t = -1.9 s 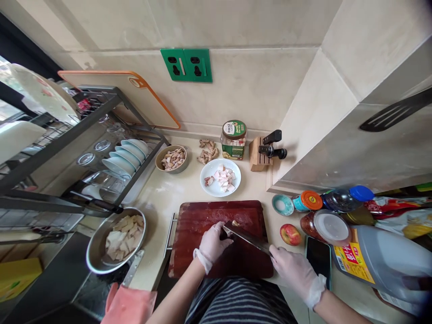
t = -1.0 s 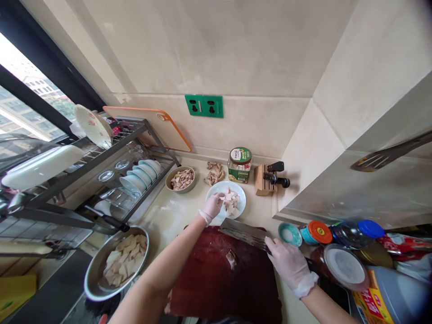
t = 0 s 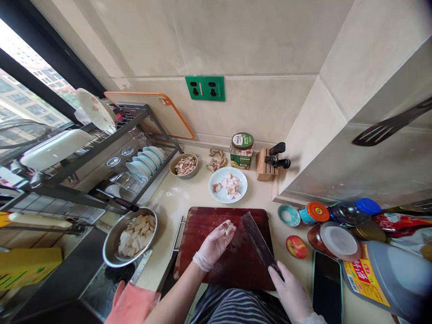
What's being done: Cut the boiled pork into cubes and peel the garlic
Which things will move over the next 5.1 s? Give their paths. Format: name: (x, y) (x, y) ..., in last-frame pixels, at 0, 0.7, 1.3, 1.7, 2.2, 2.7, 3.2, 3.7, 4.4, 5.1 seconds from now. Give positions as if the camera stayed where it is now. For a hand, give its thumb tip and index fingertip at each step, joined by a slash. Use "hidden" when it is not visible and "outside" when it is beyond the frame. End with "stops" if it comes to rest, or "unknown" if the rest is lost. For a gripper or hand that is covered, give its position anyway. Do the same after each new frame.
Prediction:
steel cleaver with black handle: (261, 245) (258, 247) (253, 247) (250, 247) (250, 240) (250, 241) (244, 234) (247, 238) (255, 242) (255, 242)
left hand: (224, 231)/(228, 223) (234, 239)/(234, 226) (236, 237)/(234, 233) (236, 236)/(235, 231) (236, 237)/(232, 232) (235, 236)/(234, 232) (235, 236)/(233, 232) (235, 235)/(232, 232) (235, 232)/(235, 230) (238, 234)/(237, 230)
right hand: (273, 267)/(272, 262) (269, 269)/(268, 262) (267, 269)/(263, 265) (264, 261)/(258, 256) (261, 256)/(258, 253) (263, 257)/(260, 257) (253, 247)/(253, 252) (260, 255)/(258, 258) (265, 256)/(264, 264) (267, 259)/(264, 261)

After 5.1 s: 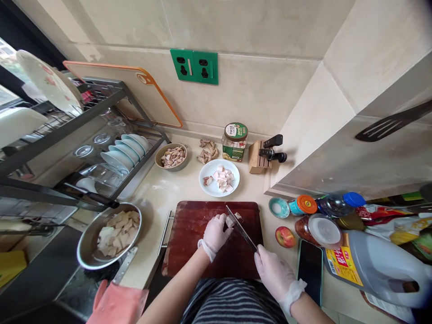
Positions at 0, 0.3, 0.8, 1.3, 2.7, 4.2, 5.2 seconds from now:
steel cleaver with black handle: (246, 235) (239, 226) (243, 232) (235, 222) (235, 225) (237, 223) (226, 217)
right hand: (258, 252)/(255, 253) (249, 243)/(247, 245) (255, 248)/(253, 251) (244, 236)/(243, 241) (243, 239)/(243, 244) (246, 238)/(246, 243) (237, 231)/(238, 234)

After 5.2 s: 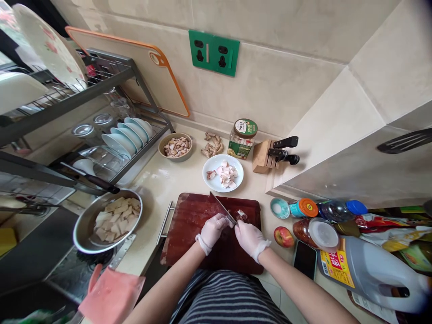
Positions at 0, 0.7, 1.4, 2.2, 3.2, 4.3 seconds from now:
steel cleaver with black handle: (227, 213) (240, 226) (239, 222) (240, 224) (234, 217) (228, 209)
right hand: (238, 227)/(238, 231) (254, 240)/(254, 247) (250, 235)/(251, 242) (254, 237)/(256, 244) (244, 229)/(245, 236) (237, 224)/(238, 229)

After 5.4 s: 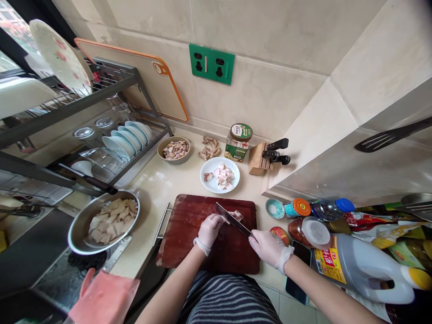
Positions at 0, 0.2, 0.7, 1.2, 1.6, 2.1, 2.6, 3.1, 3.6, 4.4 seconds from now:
steel cleaver with black handle: (238, 225) (239, 224) (236, 222) (232, 219) (227, 215) (238, 216) (244, 222) (239, 239) stops
chunk of boiled pork: (227, 221) (227, 220) (226, 221) (226, 220) (226, 222) (231, 219) (234, 218) (237, 222) (240, 225) (238, 219)
left hand: (223, 220)/(224, 223) (223, 219)/(223, 223) (222, 219)/(224, 223) (223, 219)/(223, 223) (223, 220)/(225, 224) (228, 222)/(231, 221) (220, 214)/(223, 212) (233, 230)/(238, 227) (238, 225)/(241, 226) (235, 225)/(236, 225)
right hand: (252, 237)/(254, 244) (253, 237)/(255, 243) (250, 234)/(251, 240) (245, 230)/(246, 236) (236, 228)/(237, 234) (246, 232)/(245, 239) (250, 238)/(249, 242) (247, 247)/(246, 243) (253, 247)/(249, 243) (261, 247)/(256, 248)

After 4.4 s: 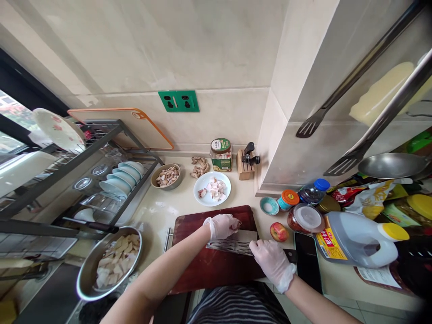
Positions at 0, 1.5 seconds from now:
steel cleaver with black handle: (238, 242) (216, 210)
chunk of boiled pork: (236, 226) (208, 192)
left hand: (234, 232)/(235, 232) (208, 201)/(210, 192)
right hand: (261, 247)/(256, 249) (218, 216)/(219, 218)

